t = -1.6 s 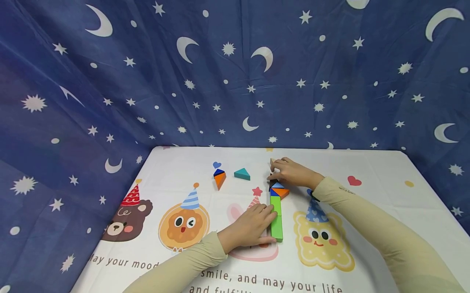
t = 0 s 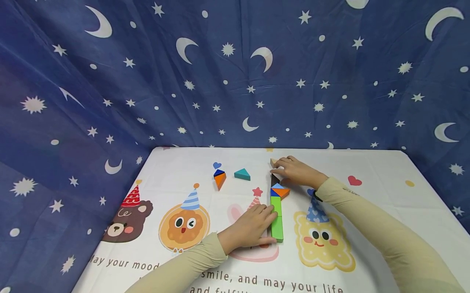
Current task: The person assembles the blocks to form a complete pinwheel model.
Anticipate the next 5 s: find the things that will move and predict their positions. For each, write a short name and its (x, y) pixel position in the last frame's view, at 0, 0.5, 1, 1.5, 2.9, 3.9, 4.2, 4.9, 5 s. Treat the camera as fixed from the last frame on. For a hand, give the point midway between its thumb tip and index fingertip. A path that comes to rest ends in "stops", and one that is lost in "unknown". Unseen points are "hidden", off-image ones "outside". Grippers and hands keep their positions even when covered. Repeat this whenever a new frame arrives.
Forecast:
right hand: (275, 178) (275, 178) (275, 178) (275, 179) (274, 166) (282, 188) (279, 188) (275, 187) (272, 189)

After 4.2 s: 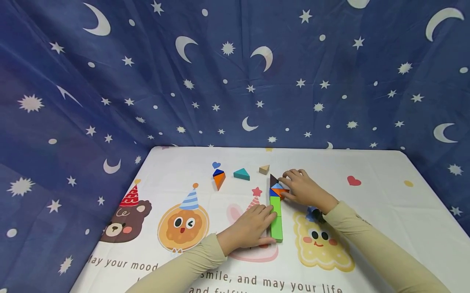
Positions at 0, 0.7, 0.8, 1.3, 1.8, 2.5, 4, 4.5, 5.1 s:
right hand: (279, 188) (275, 187) (272, 189) (269, 193) (271, 192) (284, 192) (275, 226) stops

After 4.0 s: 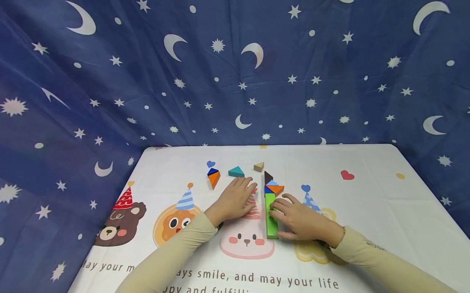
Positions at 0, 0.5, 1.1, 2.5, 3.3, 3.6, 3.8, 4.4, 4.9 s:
natural wood triangle block: (258, 167) (259, 167) (261, 167) hidden (261, 187) stops
left hand: (255, 194) (254, 168) (261, 163) (259, 185) (262, 189) (260, 189) (259, 187) (260, 183) (259, 182)

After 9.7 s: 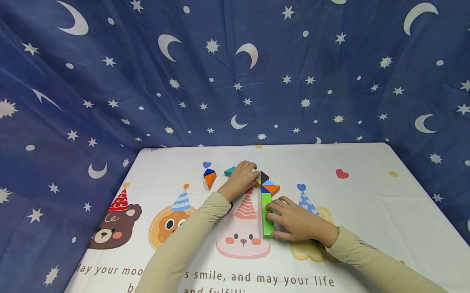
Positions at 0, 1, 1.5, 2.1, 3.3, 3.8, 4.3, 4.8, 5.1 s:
teal triangle block: (230, 171) (230, 171) (235, 173) (238, 178) (253, 183) stops
left hand: (258, 179) (252, 177) (233, 172) (236, 176) (250, 182) (250, 182) (243, 182) (211, 174) (208, 178)

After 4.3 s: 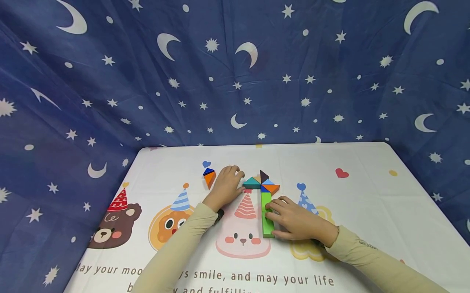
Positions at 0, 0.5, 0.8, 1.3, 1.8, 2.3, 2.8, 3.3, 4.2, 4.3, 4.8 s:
dark blue triangle block: (209, 171) (209, 171) (209, 171) (209, 171) (213, 173) (229, 186) (243, 193) stops
orange triangle block: (209, 178) (211, 176) (211, 178) (200, 180) (198, 181) (196, 181) (196, 181) (202, 186) (215, 194) (220, 198) (226, 205)
left hand: (243, 181) (211, 173) (207, 177) (198, 177) (208, 173) (224, 185) (238, 191) (209, 178) (214, 193) (219, 197) (222, 203)

